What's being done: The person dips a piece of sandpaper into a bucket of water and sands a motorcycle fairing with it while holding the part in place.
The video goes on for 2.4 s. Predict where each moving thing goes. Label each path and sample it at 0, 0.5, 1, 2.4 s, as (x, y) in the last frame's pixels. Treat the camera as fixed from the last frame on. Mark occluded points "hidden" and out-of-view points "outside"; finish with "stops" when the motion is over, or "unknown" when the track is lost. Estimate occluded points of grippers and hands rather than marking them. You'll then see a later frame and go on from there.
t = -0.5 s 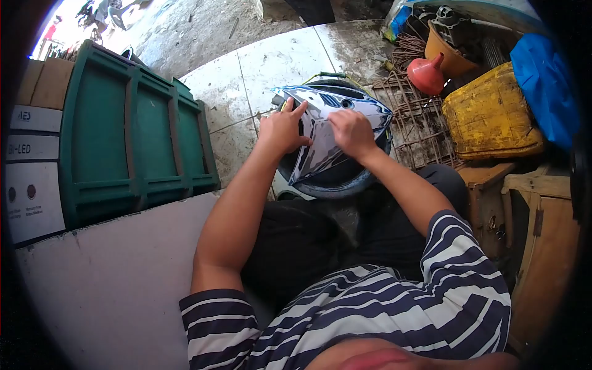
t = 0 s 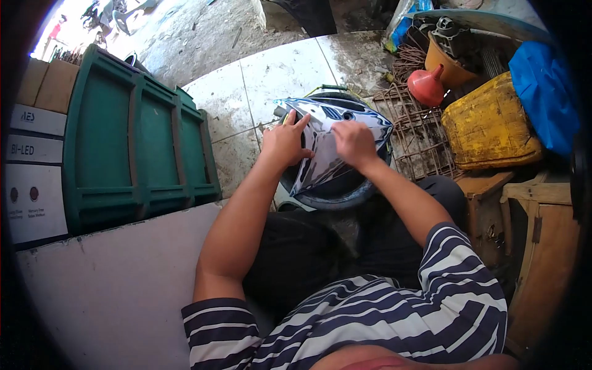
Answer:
small piece of sandpaper: (334, 130) (328, 138) (325, 145) (325, 145)

